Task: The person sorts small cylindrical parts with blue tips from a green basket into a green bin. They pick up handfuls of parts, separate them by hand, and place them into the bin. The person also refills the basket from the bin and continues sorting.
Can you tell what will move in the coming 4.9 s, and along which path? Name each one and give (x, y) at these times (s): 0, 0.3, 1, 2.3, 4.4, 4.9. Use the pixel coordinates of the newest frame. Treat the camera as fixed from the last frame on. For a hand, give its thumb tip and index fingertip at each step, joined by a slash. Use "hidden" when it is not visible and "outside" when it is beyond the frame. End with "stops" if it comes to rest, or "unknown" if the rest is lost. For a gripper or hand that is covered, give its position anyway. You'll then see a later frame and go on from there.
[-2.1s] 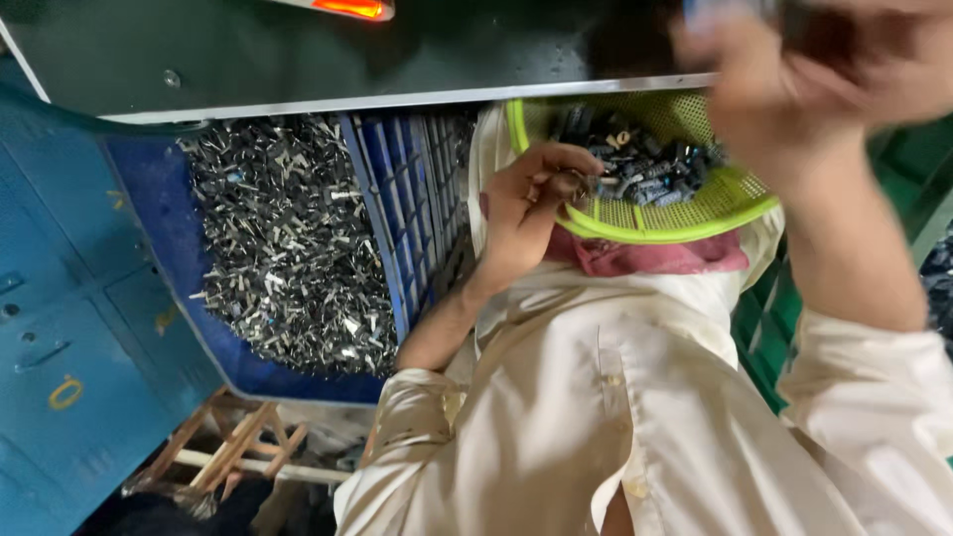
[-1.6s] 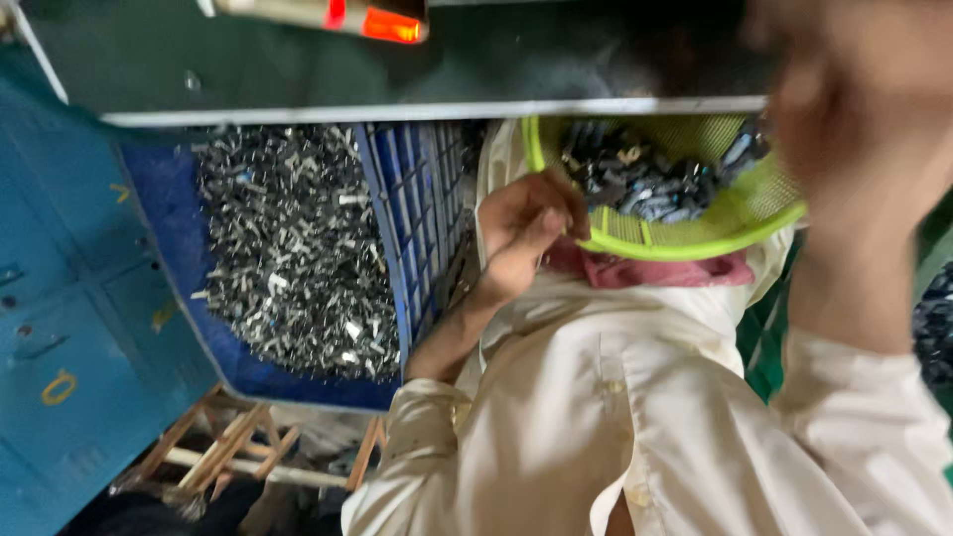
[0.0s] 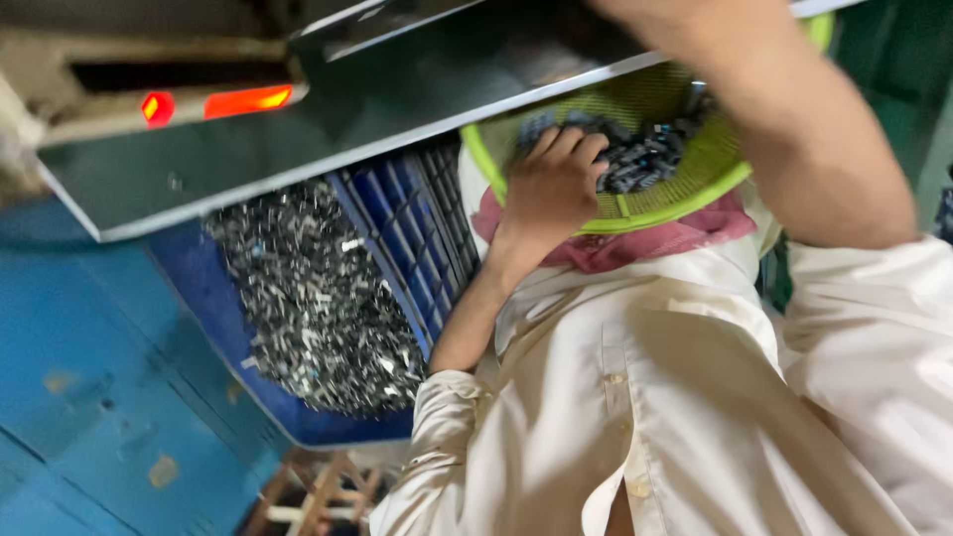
left hand: (602, 171)/(605, 146) (672, 146)/(682, 114) (646, 162)/(642, 134) (468, 209)/(494, 211) (703, 361)/(726, 359) (668, 393)/(697, 378)

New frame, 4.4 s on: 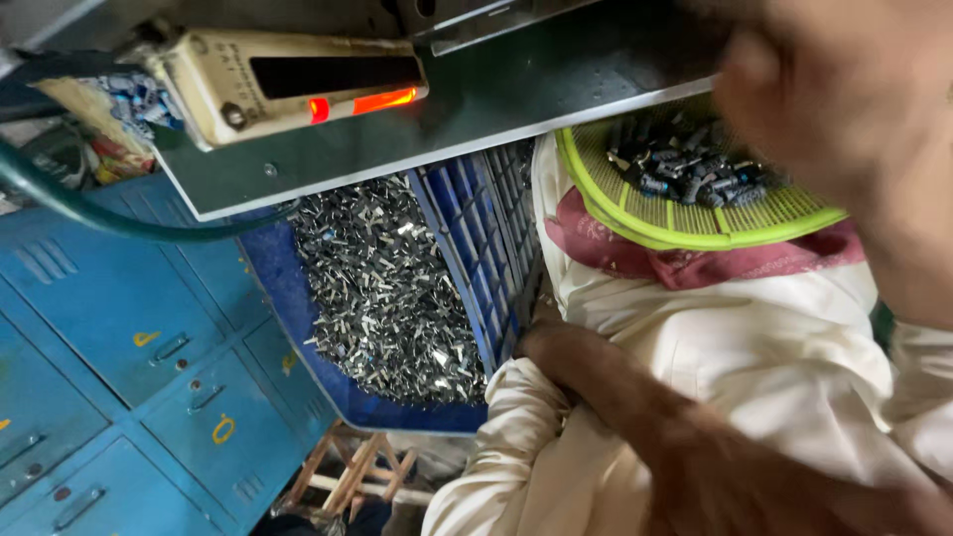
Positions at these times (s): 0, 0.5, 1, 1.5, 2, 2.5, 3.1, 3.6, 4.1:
left hand: (877, 438)/(915, 444) (831, 471)/(866, 457) (783, 200)/(788, 161) (751, 203)/(743, 175) (431, 241)/(454, 218) (710, 191)/(693, 172) (703, 151)/(725, 122) (681, 204)/(672, 177) (746, 191)/(732, 178)

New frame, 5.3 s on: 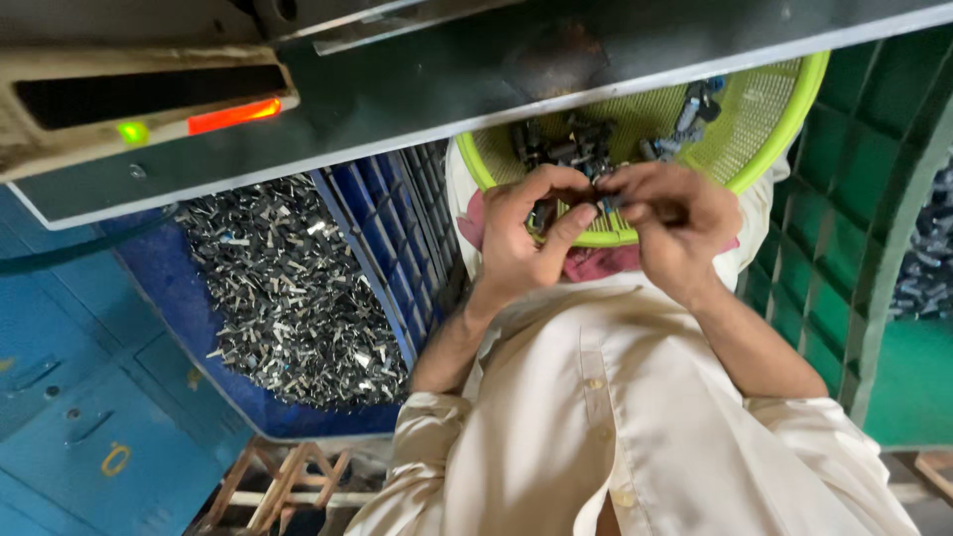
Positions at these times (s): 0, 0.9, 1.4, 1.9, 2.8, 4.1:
blue-tipped cylindrical part: (614, 203) (653, 156) hidden hidden hidden hidden
left hand: (591, 208)/(585, 186) (281, 290)/(256, 284) (389, 217)/(381, 213) (591, 185)/(592, 167) (626, 219)/(621, 200) (463, 238)/(497, 237)
right hand: (636, 200)/(656, 186) (657, 171)/(669, 149) unknown

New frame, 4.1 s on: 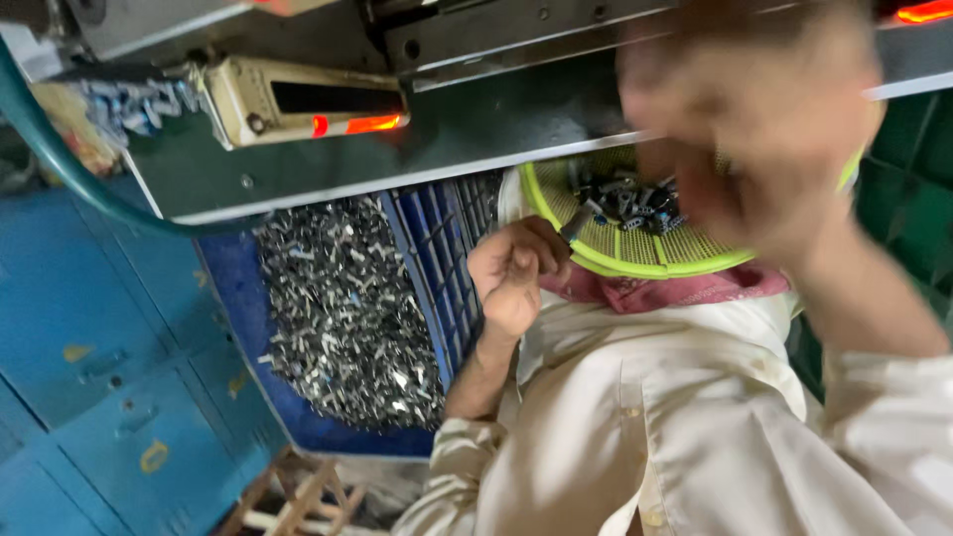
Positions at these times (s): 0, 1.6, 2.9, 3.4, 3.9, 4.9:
blue-tipped cylindrical part: hidden hidden hidden (486, 154) (501, 137) (613, 226)
left hand: (524, 254)/(553, 259) (589, 191)/(586, 179) (621, 253)/(632, 239) (520, 136)/(511, 122) (517, 125)/(509, 118) (600, 240)/(580, 227)

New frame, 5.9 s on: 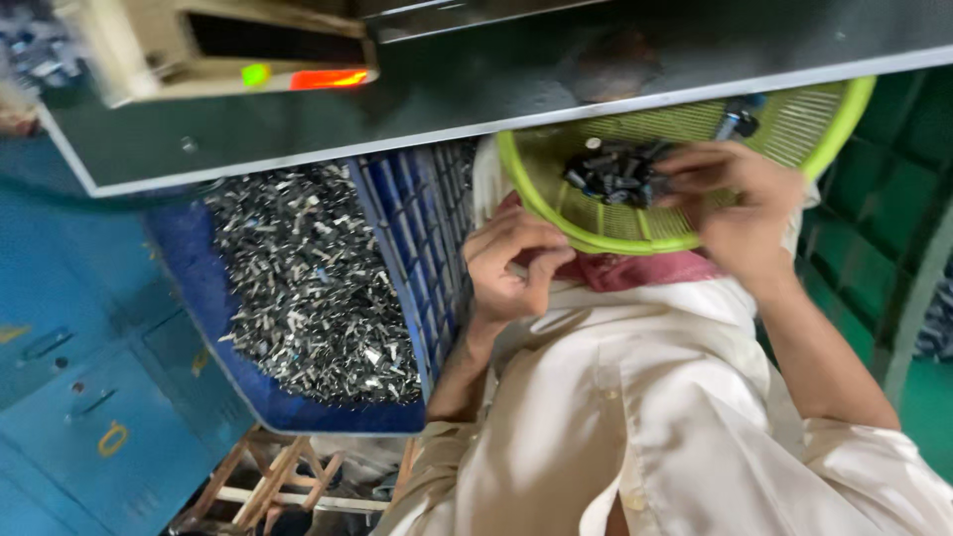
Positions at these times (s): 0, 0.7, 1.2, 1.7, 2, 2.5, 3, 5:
left hand: (561, 244)/(552, 243) (573, 200)/(584, 182) (627, 202)/(631, 188) (632, 222)/(630, 216) (542, 320)/(525, 292) (667, 184)/(666, 148) (699, 197)/(717, 157) (619, 173)/(614, 157)

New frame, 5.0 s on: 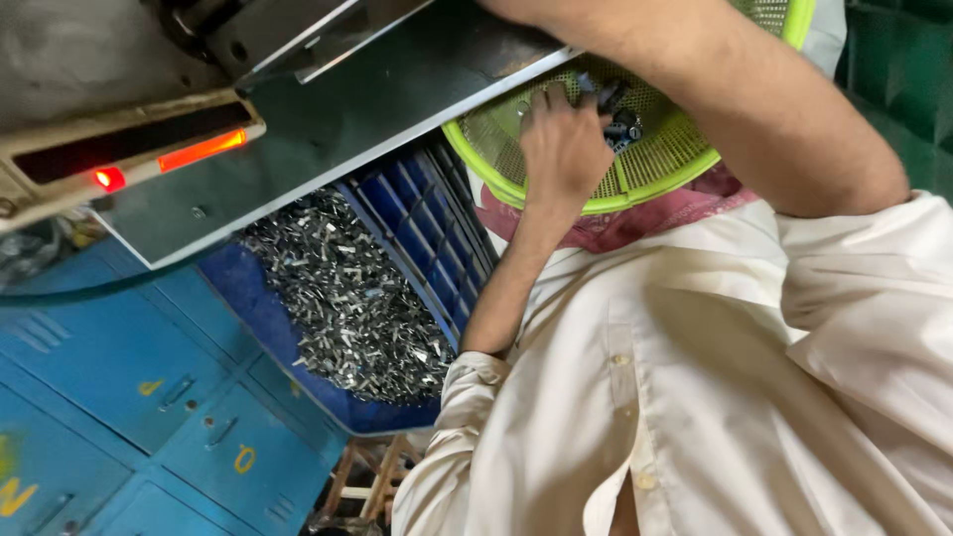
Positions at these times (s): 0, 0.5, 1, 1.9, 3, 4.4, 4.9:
blue-tipped cylindrical part: hidden hidden hidden hidden hidden (549, 167) (554, 143)
handful of grey cylindrical parts: hidden hidden (594, 119) (594, 119) (588, 159) (593, 142) (682, 79)
left hand: (600, 123)/(591, 108) (570, 163)/(560, 147) (501, 238)/(476, 204) (576, 151)/(575, 109) (555, 171)/(562, 156) (541, 175)/(557, 155) (590, 134)/(589, 133)

